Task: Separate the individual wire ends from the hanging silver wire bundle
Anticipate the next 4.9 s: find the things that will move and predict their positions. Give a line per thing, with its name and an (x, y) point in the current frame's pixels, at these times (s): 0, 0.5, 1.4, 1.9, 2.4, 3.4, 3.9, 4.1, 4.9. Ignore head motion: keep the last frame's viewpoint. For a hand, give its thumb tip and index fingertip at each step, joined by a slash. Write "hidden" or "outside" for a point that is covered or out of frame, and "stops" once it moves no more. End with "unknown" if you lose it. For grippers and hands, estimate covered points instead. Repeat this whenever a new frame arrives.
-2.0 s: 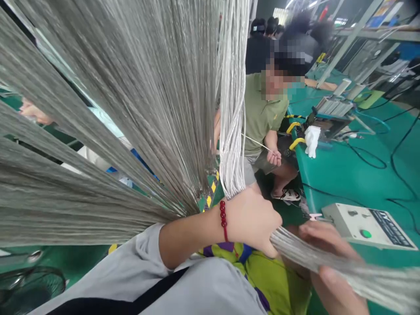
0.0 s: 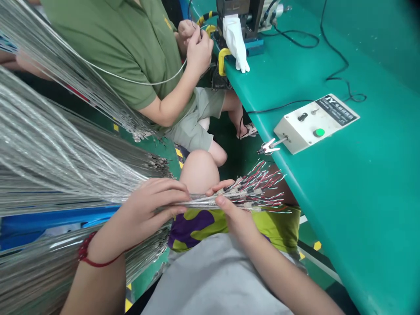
bundle of silver cables: (105, 175) (66, 152) (80, 156) (76, 172) (72, 186) (97, 168) stops
single silver cable with stripped wire ends: hidden (181, 183) (209, 219) (218, 186) (222, 171) (180, 167) (211, 148) stops
left hand: (186, 207)/(194, 201) (173, 201)/(175, 198) (227, 244)/(237, 222) unknown

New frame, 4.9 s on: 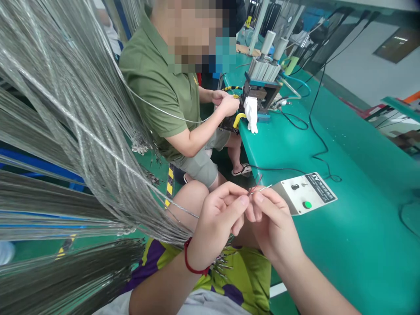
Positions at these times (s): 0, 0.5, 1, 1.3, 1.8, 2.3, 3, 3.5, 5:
single silver cable with stripped wire ends: (233, 202) (236, 207) (236, 209) (234, 208) (239, 212) (239, 211) (241, 215) (246, 219) (240, 230)
left hand: (249, 196)/(249, 201) (252, 199)/(251, 201) (251, 202)/(248, 205) (247, 203)/(249, 203) (253, 213)/(255, 209) (243, 215)/(257, 210) (253, 217)/(262, 215) (260, 222)/(270, 219) (247, 229)/(244, 226)
right hand: (255, 194)/(251, 195) (257, 204)/(257, 201) (253, 204)/(254, 204) (255, 206)/(254, 204) (267, 207)/(266, 207) (271, 197)/(280, 178) (257, 206)/(252, 208) (266, 208)/(258, 217) (262, 232)/(260, 229)

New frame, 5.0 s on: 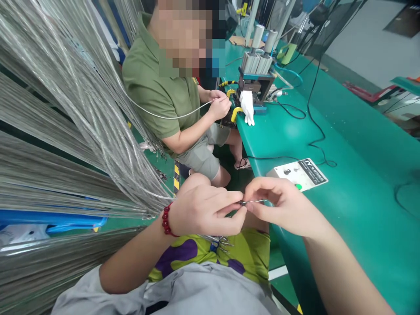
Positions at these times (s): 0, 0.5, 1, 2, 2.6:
single silver cable with stripped wire ends: (231, 206) (227, 209) (223, 212) (231, 214) (238, 205)
left hand: (237, 206)/(236, 204) (228, 207)/(232, 215) (226, 212)/(231, 224) (243, 210)/(245, 221) (242, 200)/(246, 210)
right hand: (248, 205)/(246, 203) (248, 210)/(241, 217) (245, 213)/(240, 219) (250, 219)/(249, 216) (247, 206)/(245, 209)

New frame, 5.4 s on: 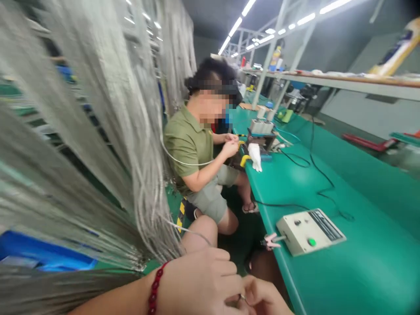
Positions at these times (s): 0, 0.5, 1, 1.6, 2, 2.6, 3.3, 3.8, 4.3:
single silver cable with stripped wire ends: (233, 296) (248, 263) (253, 233) (251, 235) (243, 226) (253, 226) (244, 222) (243, 238) hidden
left hand: (239, 298)/(228, 309) (250, 262)/(256, 284) (257, 236)/(264, 242) (262, 233)/(264, 239) (257, 226)/(248, 230) (264, 225)/(253, 230) (256, 219)/(248, 225) (256, 232)/(247, 236) unknown
right hand: outside/(252, 310) (273, 280)/(287, 290) (274, 238)/(273, 236) (268, 230)/(261, 233) (260, 222)/(258, 227) (278, 205)/(276, 208) (258, 218)/(256, 218) (280, 204)/(275, 203) unknown

